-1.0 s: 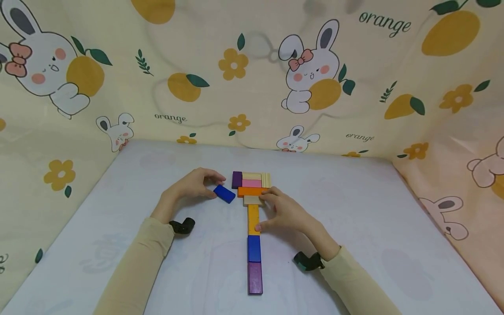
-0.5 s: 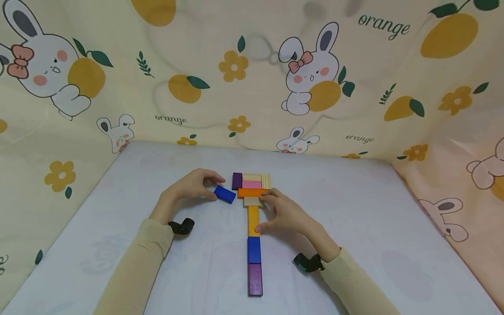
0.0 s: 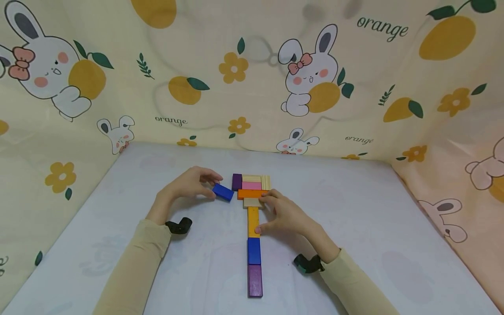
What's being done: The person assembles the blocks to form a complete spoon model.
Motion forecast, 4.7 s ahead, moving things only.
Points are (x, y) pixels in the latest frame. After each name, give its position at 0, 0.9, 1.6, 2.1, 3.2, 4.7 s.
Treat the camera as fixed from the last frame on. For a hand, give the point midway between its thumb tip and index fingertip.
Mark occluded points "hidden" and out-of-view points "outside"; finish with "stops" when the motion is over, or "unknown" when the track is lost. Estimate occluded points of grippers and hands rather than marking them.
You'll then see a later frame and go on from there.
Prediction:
blue rectangular wooden block: (223, 192) (223, 188) (239, 163) (251, 169) stops
left hand: (224, 188) (223, 184) (238, 163) (251, 166) (251, 166) (201, 199)
right hand: (261, 214) (261, 215) (261, 214) (261, 214) (261, 214) (267, 206)

